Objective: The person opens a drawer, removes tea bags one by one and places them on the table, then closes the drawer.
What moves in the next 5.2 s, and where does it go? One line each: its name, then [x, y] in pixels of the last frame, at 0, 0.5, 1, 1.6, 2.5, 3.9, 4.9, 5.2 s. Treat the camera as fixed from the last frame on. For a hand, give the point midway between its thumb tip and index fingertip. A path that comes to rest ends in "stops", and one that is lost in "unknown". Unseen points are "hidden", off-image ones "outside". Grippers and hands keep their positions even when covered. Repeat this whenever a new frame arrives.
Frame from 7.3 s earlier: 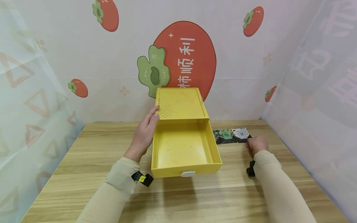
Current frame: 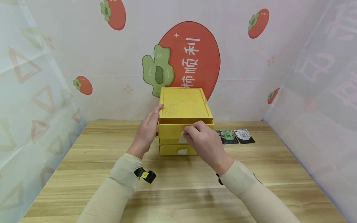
right hand: [181, 135] [181, 130] [181, 129] [181, 128] [179, 139] [180, 142] [181, 152] [181, 155]

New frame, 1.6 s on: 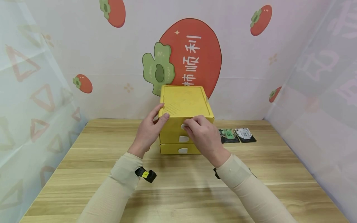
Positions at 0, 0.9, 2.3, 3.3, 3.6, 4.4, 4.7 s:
yellow drawer with white handle: [184, 139] [184, 138] [185, 139] [185, 143] [185, 145] [186, 150] [186, 152]
right hand: [181, 127] [180, 139] [180, 141] [182, 151] [182, 155] [183, 165] [184, 169]

